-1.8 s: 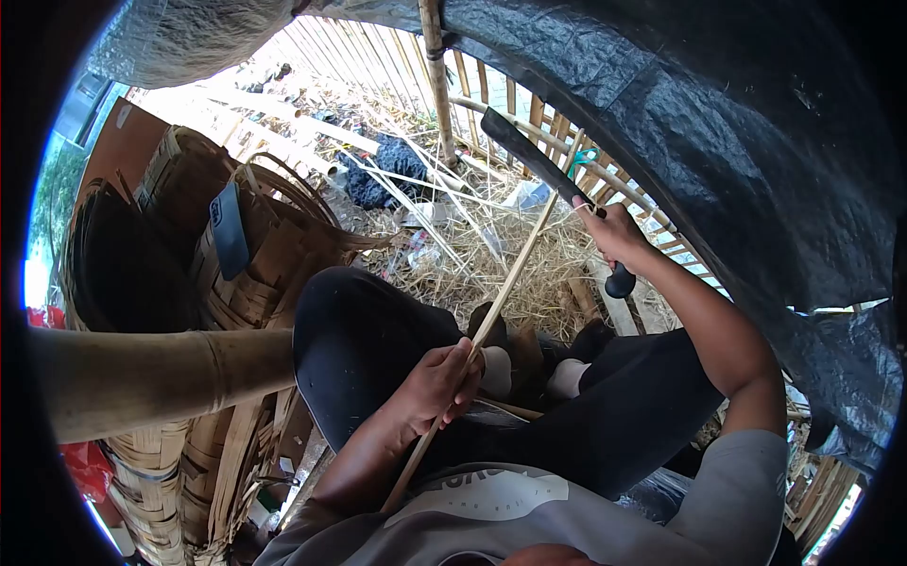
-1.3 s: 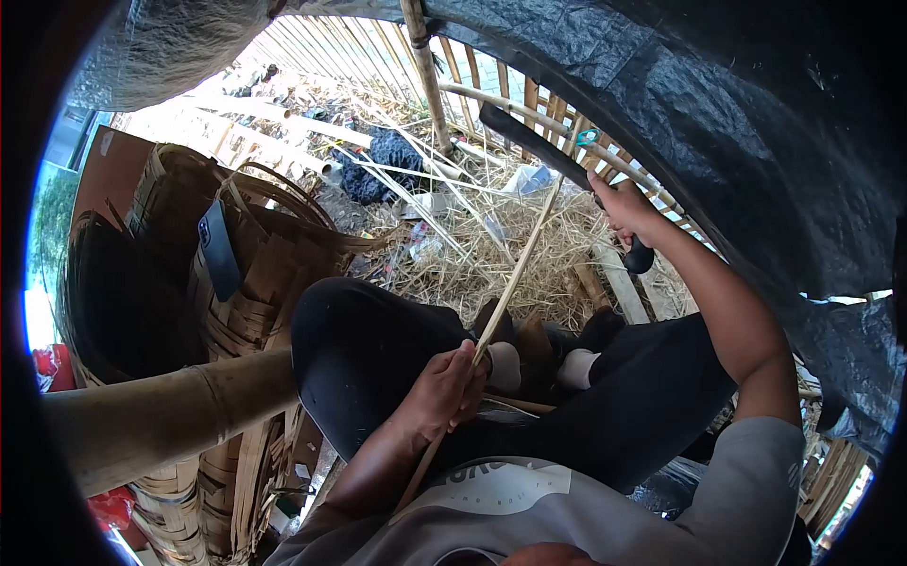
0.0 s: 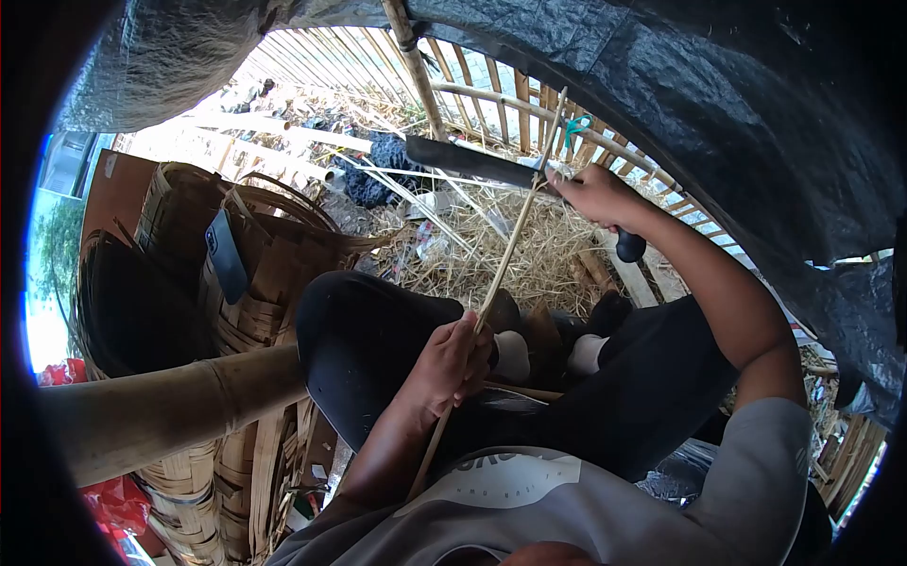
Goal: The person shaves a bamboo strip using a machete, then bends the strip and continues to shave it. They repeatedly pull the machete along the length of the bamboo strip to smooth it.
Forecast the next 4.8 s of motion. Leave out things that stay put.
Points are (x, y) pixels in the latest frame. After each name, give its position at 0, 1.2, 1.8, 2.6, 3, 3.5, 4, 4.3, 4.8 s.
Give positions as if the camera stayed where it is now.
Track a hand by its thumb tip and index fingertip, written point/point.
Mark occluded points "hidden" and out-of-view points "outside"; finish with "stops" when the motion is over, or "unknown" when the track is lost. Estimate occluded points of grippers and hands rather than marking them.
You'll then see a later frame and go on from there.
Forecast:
black-handled machete: (513, 173) (550, 157) (509, 196) (507, 208) (513, 206) (530, 177) (551, 157) (516, 228) (513, 228)
long thin bamboo strip: (493, 293) (500, 298) (498, 294) (499, 299) (502, 296) (502, 295) (506, 289) (512, 295) (518, 292)
left hand: (470, 309)/(478, 347) (481, 309)/(489, 346) (483, 304)/(493, 341) (482, 308)/(489, 343) (484, 305)/(493, 339) (484, 300)/(496, 338) (487, 299)/(498, 336) (496, 307)/(505, 343) (496, 307)/(507, 343)
right hand: (549, 173)/(591, 205) (573, 156)/(600, 196) (545, 195)/(583, 233) (537, 219)/(580, 242) (564, 252)/(588, 242) (596, 223)/(600, 224) (603, 214)/(606, 214) (542, 263)/(581, 262) (547, 225)/(587, 263)

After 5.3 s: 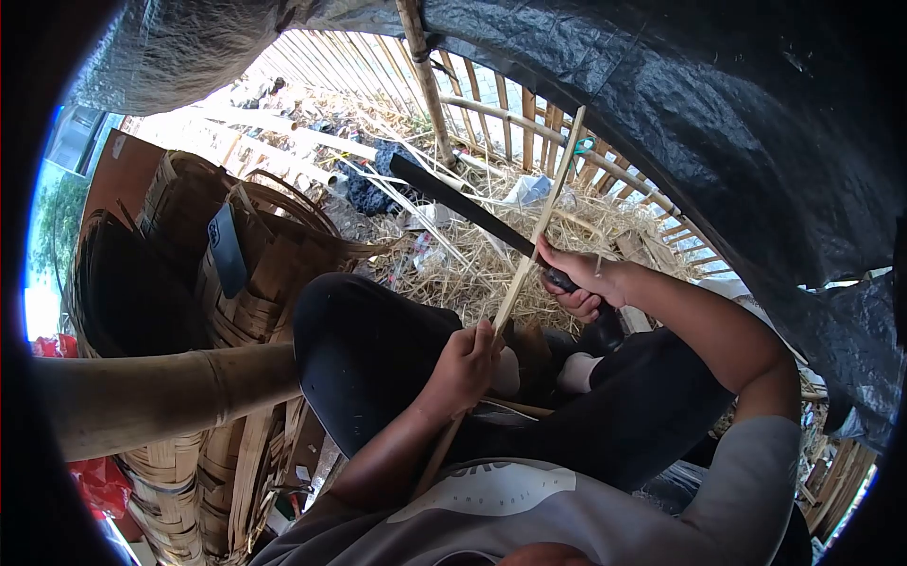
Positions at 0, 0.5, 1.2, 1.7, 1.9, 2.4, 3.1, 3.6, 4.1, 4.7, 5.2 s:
black-handled machete: (507, 235) (501, 261) (513, 230) (491, 239) (495, 252) (469, 252) (473, 253) (498, 233) (537, 202) (528, 212) (527, 195)
long thin bamboo strip: (507, 304) (514, 309) (503, 301) (500, 316) (498, 322) (485, 308) (491, 306) (509, 291) (532, 282) (519, 306) (499, 316)
left hand: (488, 319)/(499, 358) (496, 325)/(500, 360) (485, 327)/(496, 342) (489, 330)/(497, 351) (488, 341)/(496, 353) (471, 319)/(485, 342) (475, 312)/(490, 344) (479, 315)/(499, 350) (501, 340)/(509, 367) (504, 347)/(501, 383) (479, 360)/(485, 393)
right hand: (541, 233)/(568, 287) (522, 273)/(544, 271) (548, 228)/(556, 289) (527, 250)/(551, 297) (540, 250)/(552, 311) (493, 276)/(531, 289) (497, 280)/(540, 289) (529, 243)/(555, 295) (564, 250)/(580, 249) (596, 238)/(603, 227) (577, 227)/(591, 218)

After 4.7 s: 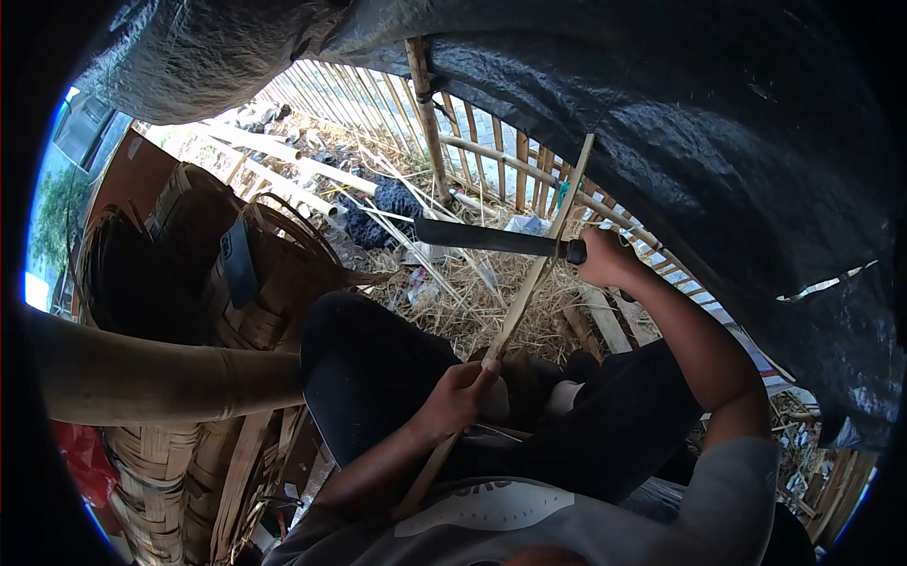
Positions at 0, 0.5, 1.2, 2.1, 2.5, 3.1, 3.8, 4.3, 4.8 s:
black-handled machete: (519, 243) (518, 228) (538, 222) (505, 251) (498, 254) (521, 233) (501, 263) (501, 264) (499, 257)
long thin bamboo strip: (510, 323) (491, 332) (486, 350) (479, 339) (482, 337) (486, 337) stops
left hand: (496, 359)/(493, 394) (474, 371)/(478, 404) (478, 367)/(487, 396) (478, 347)/(485, 377) stops
right hand: (581, 267)/(587, 257) (564, 257)/(577, 250) (580, 247)/(597, 238) (567, 278)/(575, 269) (564, 282)/(571, 272) (573, 276)/(582, 265) (563, 293)/(569, 282) (554, 306)/(564, 292) (547, 289)/(564, 284)

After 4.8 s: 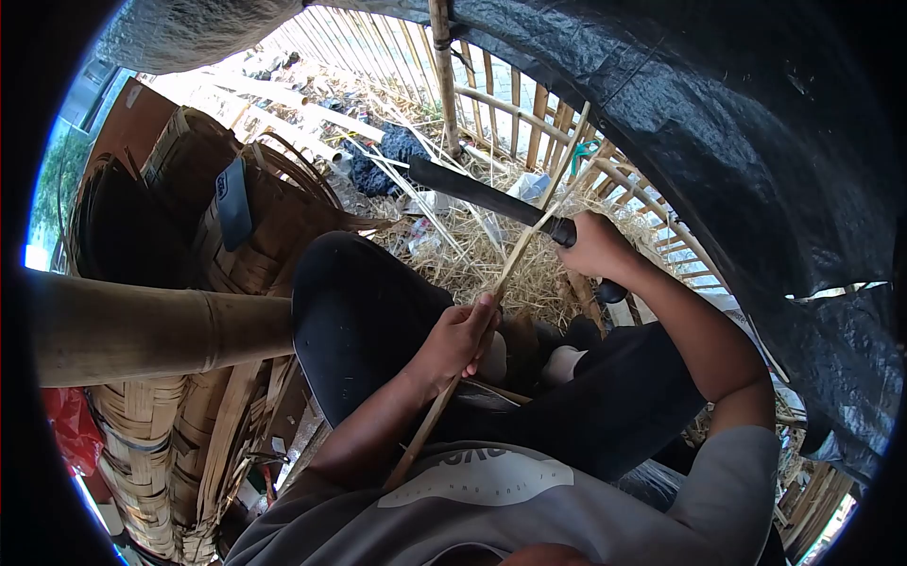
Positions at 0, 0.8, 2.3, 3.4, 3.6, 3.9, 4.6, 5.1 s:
black-handled machete: (513, 208) (508, 218) (495, 222) (488, 228) (494, 216) (489, 232) (474, 240) (477, 235)
right hand: (561, 248)/(579, 244) (541, 220)/(571, 256) (524, 232)/(564, 265) (514, 245)/(556, 265) (520, 239)/(554, 275) (527, 242)/(560, 282) (511, 252)/(544, 289) (508, 253)/(543, 283)

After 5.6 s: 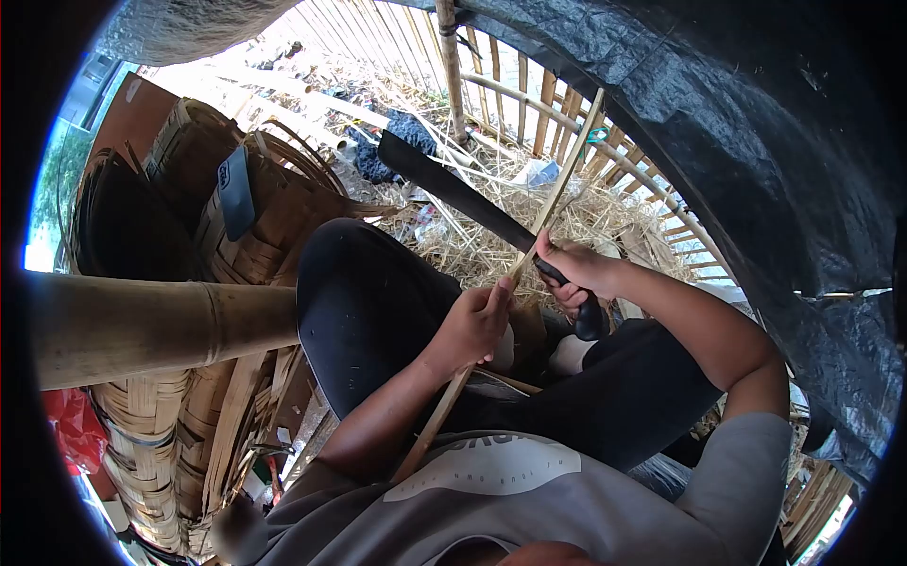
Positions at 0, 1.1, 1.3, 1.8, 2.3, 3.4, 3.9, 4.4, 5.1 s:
black-handled machete: (496, 221) (531, 198) (558, 176) (537, 192) (492, 225) (512, 232) (548, 231) (517, 225) (514, 225)
long thin bamboo strip: (510, 283) (483, 345) (483, 344) (478, 333) (475, 339) (499, 323) (501, 319) stops
left hand: (509, 278)/(510, 319) (503, 307)/(500, 335) (494, 318)/(503, 348) (490, 300)/(502, 329) (493, 303)/(502, 332) (510, 308)/(498, 333) (511, 310)/(502, 339) (512, 304)/(500, 340) (510, 301)/(502, 328)
right hand: (539, 231)/(560, 280) (552, 250)/(551, 249) (564, 227)/(572, 230) (563, 236)/(574, 239) (511, 241)/(563, 262) (560, 258)/(572, 250) (551, 267)/(563, 270) (567, 267)/(577, 264) (569, 262)/(579, 262)

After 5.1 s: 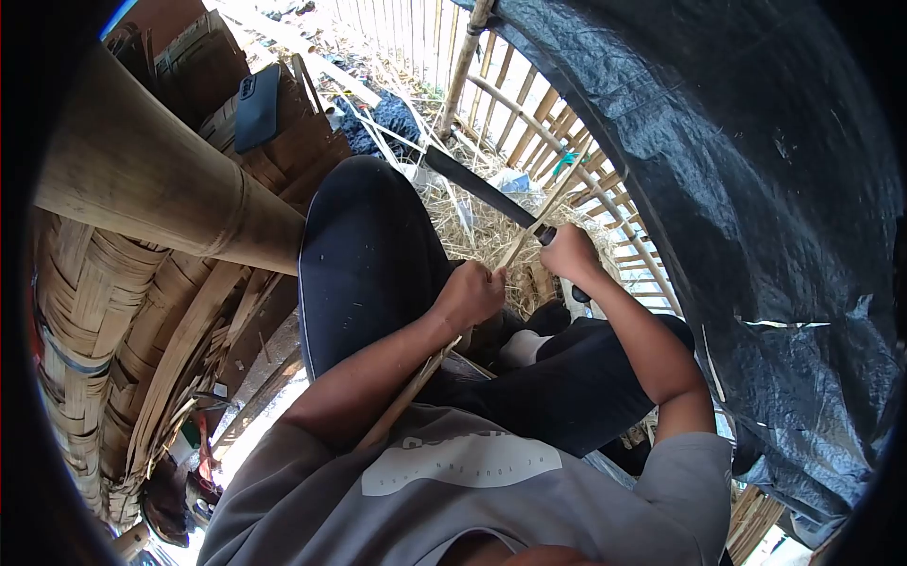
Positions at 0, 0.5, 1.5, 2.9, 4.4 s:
black-handled machete: (510, 209) (520, 207) (513, 209) (505, 212) (551, 210)
left hand: (504, 270)/(489, 295) (507, 267)/(486, 294) (504, 271)/(492, 293) (501, 269)/(490, 291) (531, 260)/(517, 257)
right hand: (552, 250)/(560, 253) (546, 255)/(553, 261) (530, 218)/(550, 257) (514, 257)/(553, 266) (535, 234)/(547, 248)

